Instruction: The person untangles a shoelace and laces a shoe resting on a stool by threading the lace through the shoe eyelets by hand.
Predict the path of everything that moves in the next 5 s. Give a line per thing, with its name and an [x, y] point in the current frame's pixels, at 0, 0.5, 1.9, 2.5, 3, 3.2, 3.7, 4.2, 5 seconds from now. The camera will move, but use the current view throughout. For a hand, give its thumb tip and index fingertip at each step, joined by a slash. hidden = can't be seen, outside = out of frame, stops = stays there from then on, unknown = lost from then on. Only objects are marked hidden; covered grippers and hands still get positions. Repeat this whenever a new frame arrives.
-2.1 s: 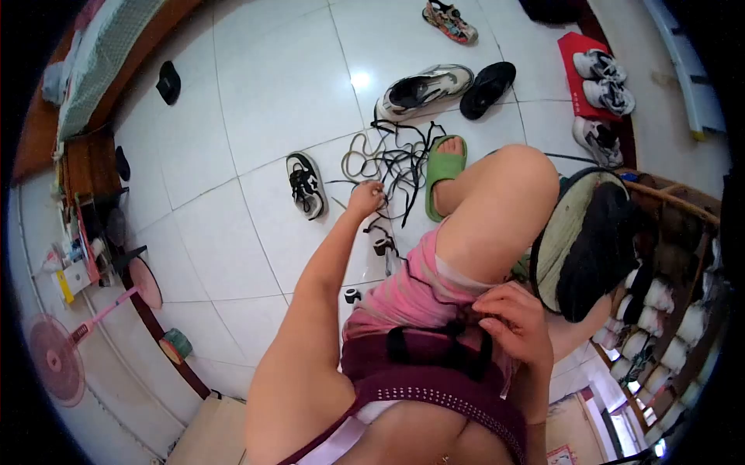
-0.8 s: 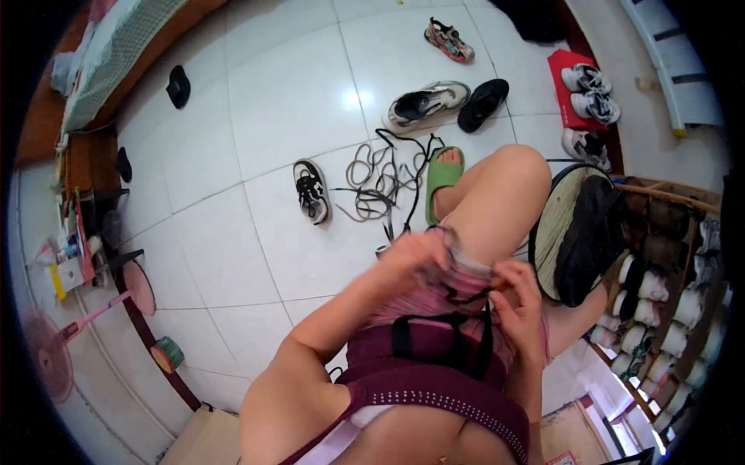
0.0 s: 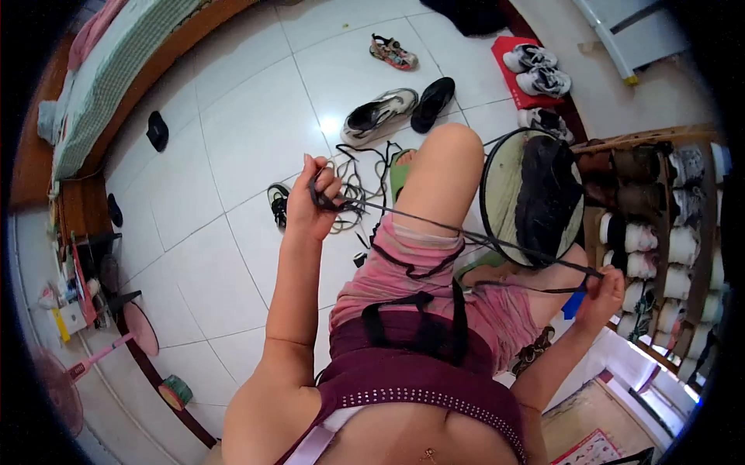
flat dark gray shoelace: [448, 230] [468, 239] [448, 227] [533, 279] [543, 281] [530, 276] [524, 289] [557, 309] [592, 333]
left hand: [306, 155]/[322, 164] [318, 158]/[329, 163] [370, 188]/[382, 173] [455, 259]/[472, 261] [405, 161]/[407, 159] [426, 185]/[426, 179] [421, 237]/[420, 230] [480, 271]/[478, 272] [402, 95]/[383, 112]
right hand: [612, 271]/[602, 274] [656, 318]/[644, 323] [592, 239]/[600, 229] [569, 317]/[574, 317] [614, 374]/[613, 373] [599, 361]/[599, 360] [577, 311]/[579, 306] [524, 315]/[527, 308] [615, 384]/[611, 387]

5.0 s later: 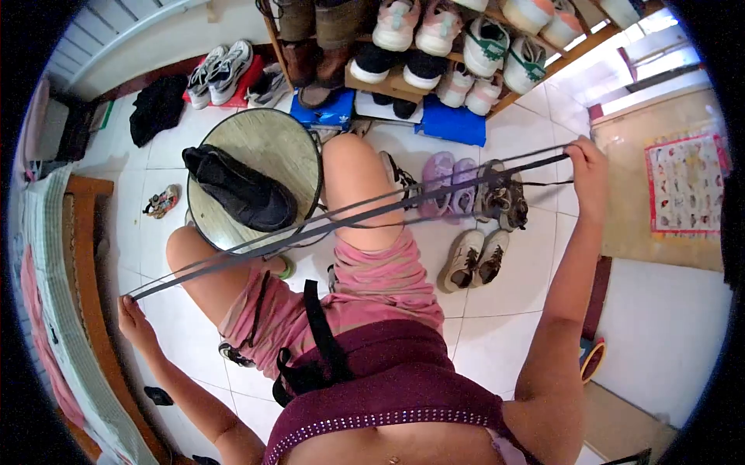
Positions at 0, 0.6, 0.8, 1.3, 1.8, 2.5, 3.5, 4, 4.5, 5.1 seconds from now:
flat dark gray shoelace: [355, 216] [369, 220] [353, 230] [318, 254] [317, 267] [310, 211] [231, 284] [197, 259] [199, 248] [132, 198]
left hand: [122, 296]/[133, 307] [130, 318]/[133, 322] [149, 312]/[152, 311] [267, 305]/[252, 307] [238, 323]/[237, 320] [244, 314]/[241, 317] [207, 287]/[224, 272] [159, 303]/[160, 292] [164, 293]/[165, 283] [134, 270]/[136, 263]
right hand: [565, 145]/[569, 151] [568, 121]/[577, 134] [545, 159]/[549, 146] [284, 310]/[274, 295] [325, 240]/[325, 246] [309, 115]/[294, 123] [252, 285]/[265, 289] [263, 181]/[283, 196] [268, 156]/[289, 169] [159, 81]/[168, 85]

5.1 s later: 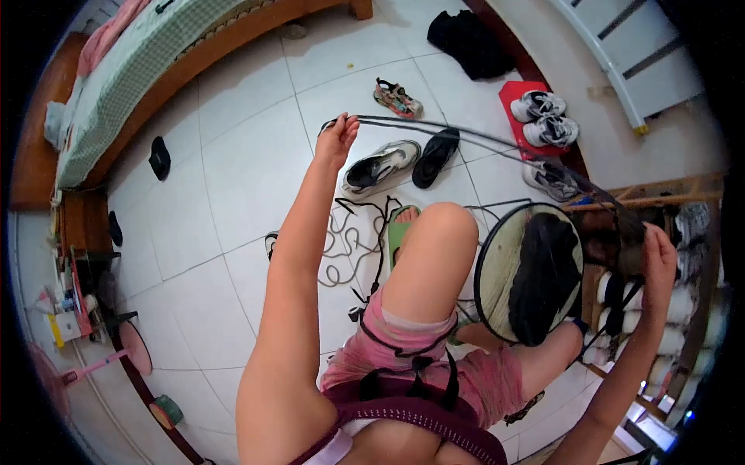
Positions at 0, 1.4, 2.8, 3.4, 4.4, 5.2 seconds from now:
flat dark gray shoelace: [495, 141] [483, 154] [599, 175] [569, 115] [698, 209] [668, 233]
black shoelace: hidden hidden hidden [666, 212] [627, 317] [636, 320]
second black shoelace: hidden hidden hidden [664, 212] [608, 312] [617, 316]
left hand: [340, 115]/[346, 113] [406, 147]/[411, 127] [574, 119]/[563, 137] [575, 100]/[570, 119] [699, 214]/[694, 213] [688, 221]/[687, 218]
right hand: [649, 229]/[639, 224] [541, 173]/[539, 165] [680, 257]/[677, 251] [667, 212]/[673, 211] [651, 294]/[637, 300] [654, 299]/[645, 303]

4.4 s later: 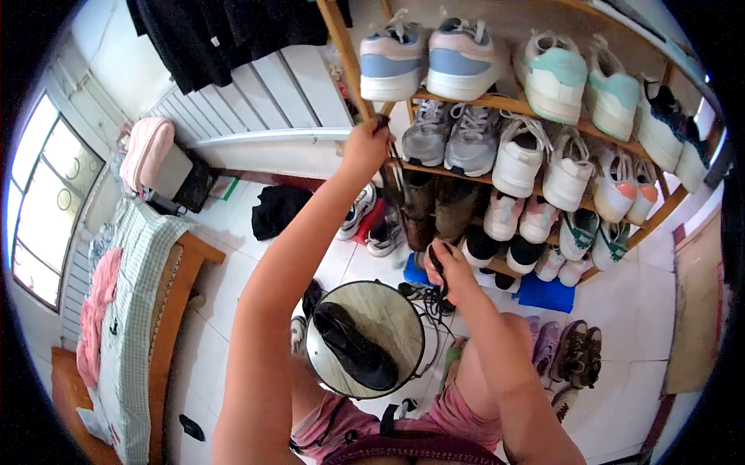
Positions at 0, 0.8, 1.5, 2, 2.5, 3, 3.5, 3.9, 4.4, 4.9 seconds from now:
flat dark gray shoelace: [382, 126] [408, 174] hidden hidden hidden hidden hidden hidden hidden hidden
black shoelace: [438, 285] [453, 272] [382, 342] [290, 431] [495, 354] [465, 386] [388, 450] [441, 417] [399, 357] [400, 397]
second black shoelace: [435, 295] [445, 289] [394, 336] [255, 452] [253, 446] [329, 416] [337, 429] stops
left hand: [385, 126]/[389, 130] [406, 136]/[406, 135] [350, 387]/[354, 384] [230, 462]/[233, 461] [225, 452]/[231, 450] [322, 455]/[317, 439] outside/[327, 456] outside/[358, 462] [263, 401]/[266, 399] [363, 358]/[361, 356]
right hand: [435, 239]/[432, 262] [445, 235]/[442, 250] [403, 275]/[404, 287] [500, 256]/[491, 262] [682, 271]/[676, 257] [543, 310]/[540, 301] [444, 417]/[443, 411] [616, 308]/[602, 310] [605, 277]/[604, 267] [367, 365]/[365, 349]

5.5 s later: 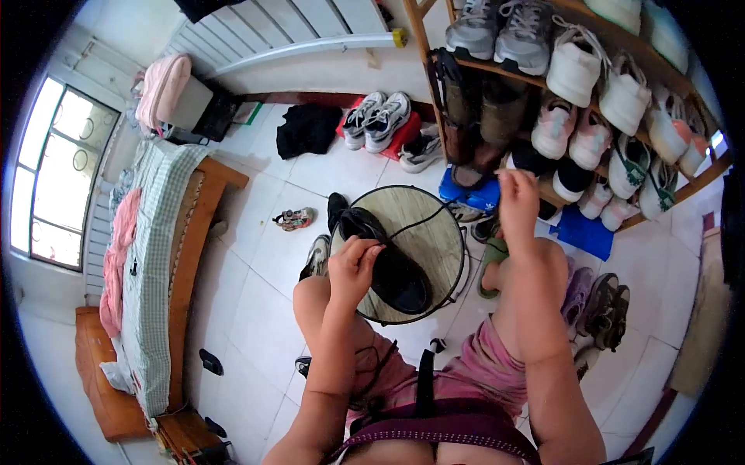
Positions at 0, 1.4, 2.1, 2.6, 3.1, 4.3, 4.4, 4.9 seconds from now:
black shoelace: [442, 209] [405, 262] [402, 268] [441, 237] [429, 238] [420, 244] stops
black sneaker: [388, 263] [385, 258] [385, 258] [378, 252] [368, 257] stops
left hand: [379, 245]/[377, 243] [395, 269]/[391, 259] [399, 268]/[393, 265] [383, 262]/[382, 264] [363, 287]/[363, 284] [367, 285]/[368, 274] [367, 284]/[368, 273] [370, 275]/[353, 264]
right hand: [501, 174]/[503, 173] [415, 260]/[417, 255] [415, 264]/[415, 262] [391, 277]/[388, 254] [393, 286]/[372, 260] [395, 277]/[388, 274] [394, 277]/[387, 274] [387, 277]/[382, 273]

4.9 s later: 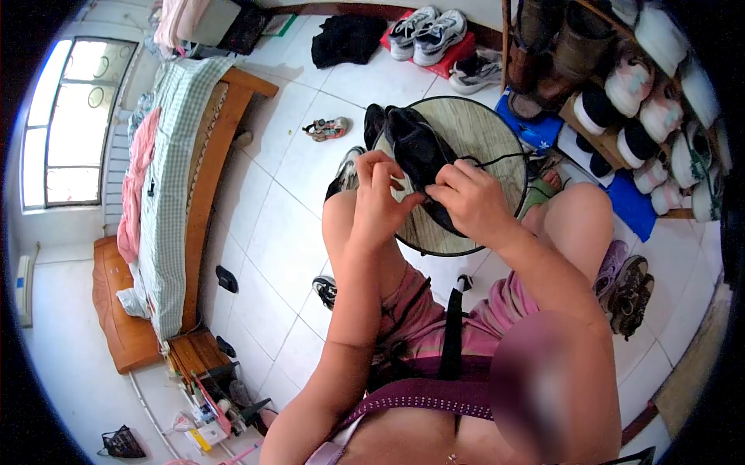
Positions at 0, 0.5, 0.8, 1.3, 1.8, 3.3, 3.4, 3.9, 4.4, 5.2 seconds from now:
black shoelace: [480, 164] [496, 156] [413, 192] [360, 189] [387, 341] [390, 251] [400, 243] [500, 221] [490, 209] [472, 218]
black sneaker: [425, 166] [438, 158] [449, 169] [449, 180] [439, 235] [439, 235] [439, 235] [442, 215] [434, 209] [430, 203]
left hand: [419, 192]/[401, 175] [431, 199]/[428, 193] [344, 202]/[359, 200] [134, 305]/[141, 312] [97, 328]/[112, 333] [173, 210]/[194, 212] [245, 202]/[241, 200] [449, 213]/[447, 202] [456, 221]/[445, 211] [453, 221]/[443, 211]
right hand: [442, 198]/[436, 191] [441, 201]/[434, 179] [439, 202]/[439, 169] [436, 184]/[434, 175] [627, 277]/[630, 266] unknown

